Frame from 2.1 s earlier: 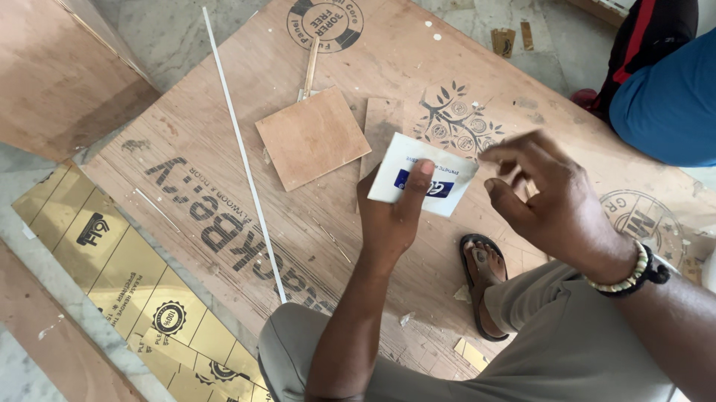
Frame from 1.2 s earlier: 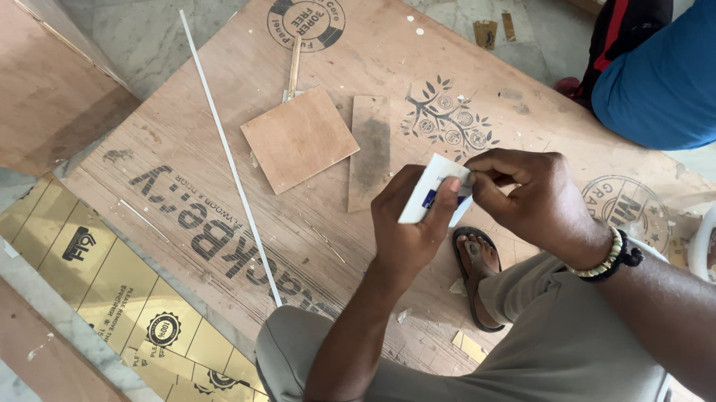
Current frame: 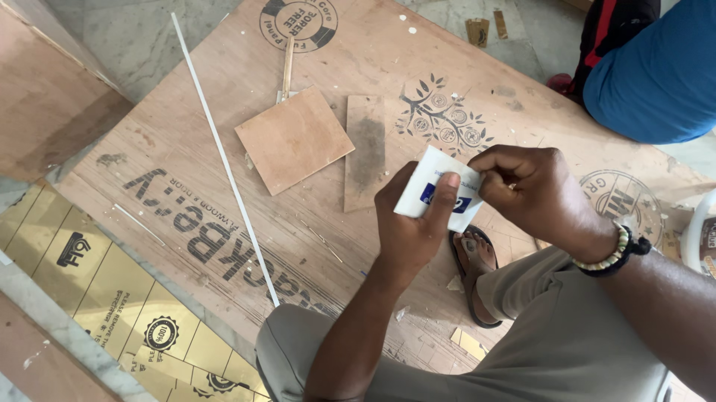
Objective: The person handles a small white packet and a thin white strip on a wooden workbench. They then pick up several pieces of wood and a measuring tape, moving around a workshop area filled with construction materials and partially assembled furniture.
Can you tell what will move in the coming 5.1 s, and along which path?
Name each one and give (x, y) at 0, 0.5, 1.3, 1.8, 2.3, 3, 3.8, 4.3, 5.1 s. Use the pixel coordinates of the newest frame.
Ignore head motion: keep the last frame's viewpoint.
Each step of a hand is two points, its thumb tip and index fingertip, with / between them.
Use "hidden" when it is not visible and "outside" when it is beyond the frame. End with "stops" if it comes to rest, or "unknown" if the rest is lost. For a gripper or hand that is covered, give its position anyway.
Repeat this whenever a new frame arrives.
white plastic card with blue logo: (440, 189) (427, 184) (423, 178) (426, 180) (429, 176) (418, 171) (418, 169) (412, 168) (427, 172)
left hand: (453, 176)/(450, 179) (434, 169)/(430, 173) (431, 164)/(427, 172) (432, 164)/(433, 168) (434, 160)/(435, 163) (414, 153)/(419, 167) (418, 155)/(419, 158) (411, 152)/(416, 164) (429, 152)/(436, 161)
right hand: (482, 178)/(471, 175) (464, 187)/(460, 179) (466, 188)/(462, 174) (478, 177)/(469, 174) (478, 185)/(476, 175) (468, 173)/(467, 162) (477, 163)/(483, 160) (473, 172)/(463, 152) (480, 168)/(475, 162)

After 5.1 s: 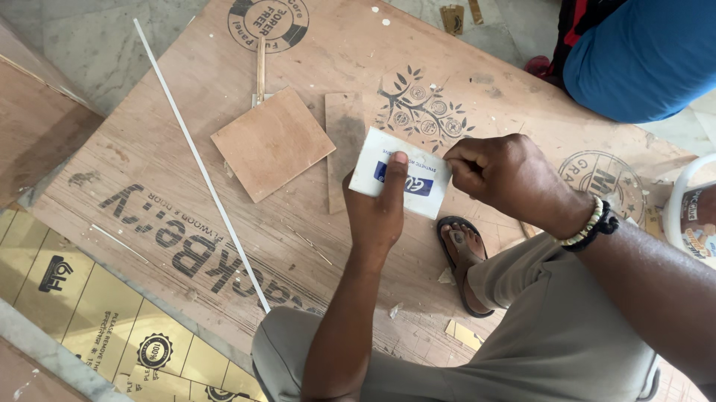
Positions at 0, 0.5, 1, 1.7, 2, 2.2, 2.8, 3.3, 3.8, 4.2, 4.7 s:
white plastic card with blue logo: (401, 174) (392, 175) (380, 181) (391, 180) (386, 175) (387, 175) (389, 173) (391, 171) (390, 173) (399, 174) (388, 167)
left hand: (400, 155)/(408, 163) (396, 157)/(398, 167) (384, 165)/(386, 174) (400, 161)/(400, 169) (392, 155)/(394, 170) (391, 157)/(395, 169) (396, 156)/(396, 165) (393, 149)/(398, 165) (394, 153)/(397, 168) (400, 157)/(403, 172) (394, 148)/(396, 157)
right hand: (454, 167)/(449, 160) (445, 188)/(440, 175) (443, 165)/(435, 168) (444, 186)/(443, 181) (444, 173)/(442, 166) (445, 170)/(442, 163) (430, 184)/(430, 169) (429, 165)/(433, 165) (426, 178)/(430, 169) (429, 149)/(432, 154) (421, 174)/(418, 160)

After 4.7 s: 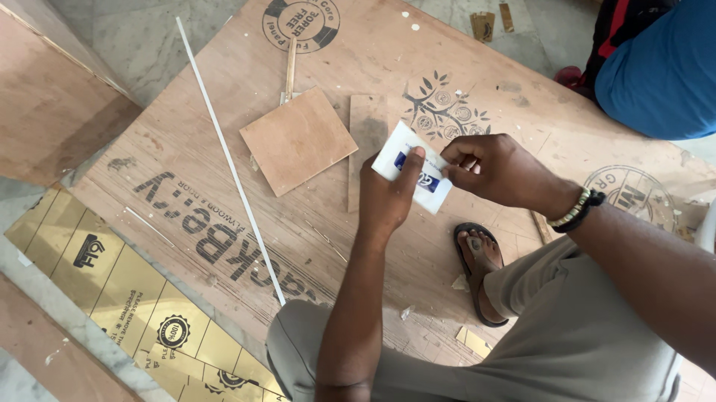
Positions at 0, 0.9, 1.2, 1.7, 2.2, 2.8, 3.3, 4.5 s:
white plastic card with blue logo: (413, 168) (439, 164) (425, 160) (413, 170) (358, 161) (370, 161) (347, 227) (346, 201)
left hand: (420, 149)/(422, 158) (438, 147)/(439, 134) (425, 143)/(426, 142) (411, 164)/(410, 162) (357, 178)/(356, 166) (375, 168)/(375, 159) (351, 206)/(352, 203) (352, 208)/(358, 206)
right hand: (445, 176)/(443, 162) (465, 157)/(460, 156) (442, 161)/(463, 165) (431, 179)/(443, 183) (389, 166)/(401, 169) (402, 163)/(406, 163) (373, 225)/(381, 224) (367, 205)/(370, 209)

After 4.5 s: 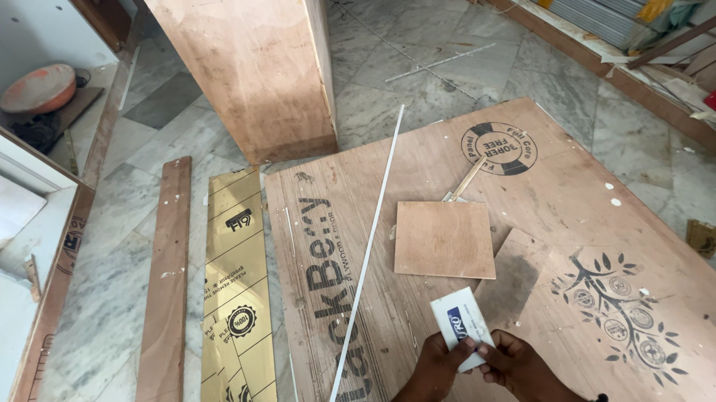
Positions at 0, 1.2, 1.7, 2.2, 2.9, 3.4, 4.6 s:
left hand: (468, 340)/(474, 343) (455, 341)/(457, 345) (451, 341)/(454, 347) (463, 358)/(454, 362) (465, 354)/(461, 354) (474, 359)/(472, 366) (471, 354)/(476, 363)
right hand: (482, 347)/(483, 353) (467, 348)/(468, 352) (461, 345)/(459, 349) (467, 342)/(460, 341) (469, 335)/(466, 334) (470, 341)/(466, 335) (474, 342)/(469, 339)

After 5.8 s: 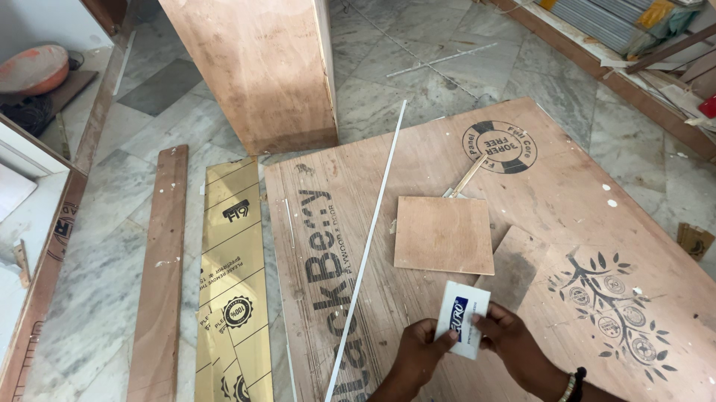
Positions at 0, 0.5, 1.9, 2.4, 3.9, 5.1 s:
white plastic card with blue logo: (461, 319) (462, 333) (458, 347) (455, 344) (479, 338) (426, 387)
left hand: (455, 335)/(454, 338) (478, 354)/(438, 303) (443, 320)/(448, 328) (440, 324)/(438, 323) (459, 320)/(463, 328) outside/(424, 383)
right hand: (476, 317)/(465, 315) (474, 322)/(468, 305) (463, 336)/(461, 341) (460, 334)/(458, 338) (490, 326)/(484, 336) (460, 306)/(467, 302)

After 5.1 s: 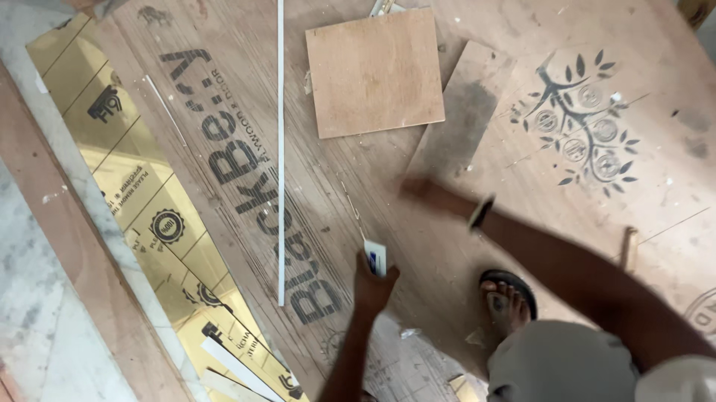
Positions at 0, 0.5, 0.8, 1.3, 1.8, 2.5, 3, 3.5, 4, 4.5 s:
white plastic card with blue logo: (375, 258) (373, 285) (279, 264) (197, 280) (263, 337) hidden hidden (307, 274) (238, 286) (186, 345)
square plywood piece: (375, 74) (371, 69) (356, 115) (325, 207) (302, 269) (196, 351) (251, 327) stops
narrow plywood piece with dark stain: (460, 117) (460, 117) (460, 117) (460, 117) (460, 117) (456, 127) (462, 125) (464, 119) (467, 144) (384, 205)
long thin white strip: (281, 140) (281, 140) (281, 140) (281, 140) (281, 140) (281, 140) (281, 140) (285, 154) (209, 234) (196, 258)
left hand: (396, 269)/(374, 254) (386, 302)/(360, 274) (300, 280)/(264, 260) (226, 286)/(204, 263) (271, 365)/(256, 312) (215, 375)/(197, 369) (281, 318)/(265, 304) (322, 283)/(297, 285) (269, 291)/(249, 300) (213, 359)/(197, 359)
right hand: (407, 163)/(416, 155) (421, 74)/(418, 70) unknown

